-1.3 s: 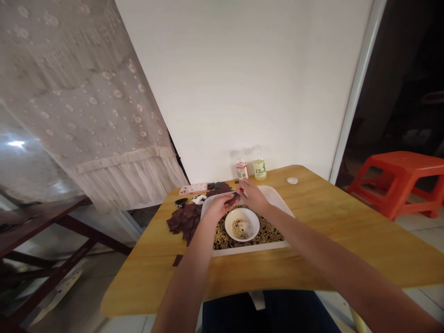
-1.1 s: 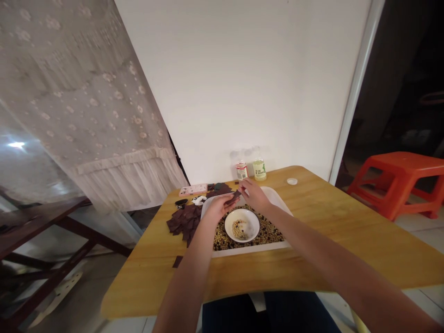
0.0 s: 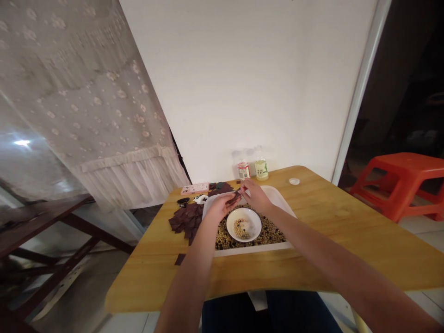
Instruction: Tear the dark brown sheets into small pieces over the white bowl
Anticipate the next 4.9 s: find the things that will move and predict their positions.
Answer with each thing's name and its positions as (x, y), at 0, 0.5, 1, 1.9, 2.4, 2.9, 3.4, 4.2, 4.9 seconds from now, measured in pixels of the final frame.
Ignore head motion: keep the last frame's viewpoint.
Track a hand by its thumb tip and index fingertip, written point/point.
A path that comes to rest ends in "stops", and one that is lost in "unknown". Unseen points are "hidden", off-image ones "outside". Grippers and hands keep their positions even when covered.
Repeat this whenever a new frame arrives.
dark brown sheet: (234, 199) (235, 197) (236, 198) (236, 198) (235, 197) (233, 196) (230, 194) (187, 211) hidden
left hand: (234, 196)/(235, 192) (234, 196)/(236, 193) (236, 197)/(238, 194) (234, 196)/(237, 192) (234, 196)/(236, 193) (233, 195)/(235, 192) (230, 193)/(230, 190) (183, 207)/(183, 199) (217, 193)/(218, 189)
right hand: (242, 191)/(243, 193) (243, 190)/(243, 193) (244, 189)/(245, 192) (245, 189)/(247, 192) (244, 189)/(247, 192) (245, 189)/(247, 192) (243, 189)/(248, 190) (288, 212)/(293, 211) (275, 237)/(266, 236)

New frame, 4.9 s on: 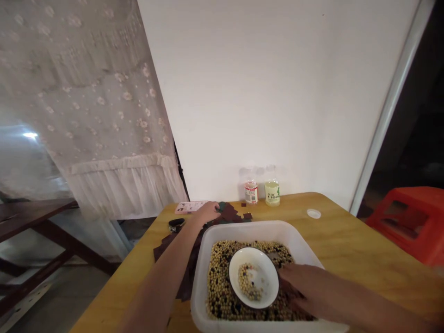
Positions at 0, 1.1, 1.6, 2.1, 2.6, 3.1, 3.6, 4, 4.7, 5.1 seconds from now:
dark brown sheet: hidden (229, 211) (226, 199) (234, 219) (240, 225) (244, 223) (246, 226) (244, 225) (245, 227) (249, 233)
left hand: (219, 216)/(221, 210) (230, 211)/(230, 208) (225, 202)/(224, 199) (233, 219)/(233, 217) (240, 224)/(237, 226) (241, 223)/(241, 228) (244, 226)/(244, 229) (243, 225)/(242, 228) (243, 228)/(243, 230) (246, 232)/(249, 233)

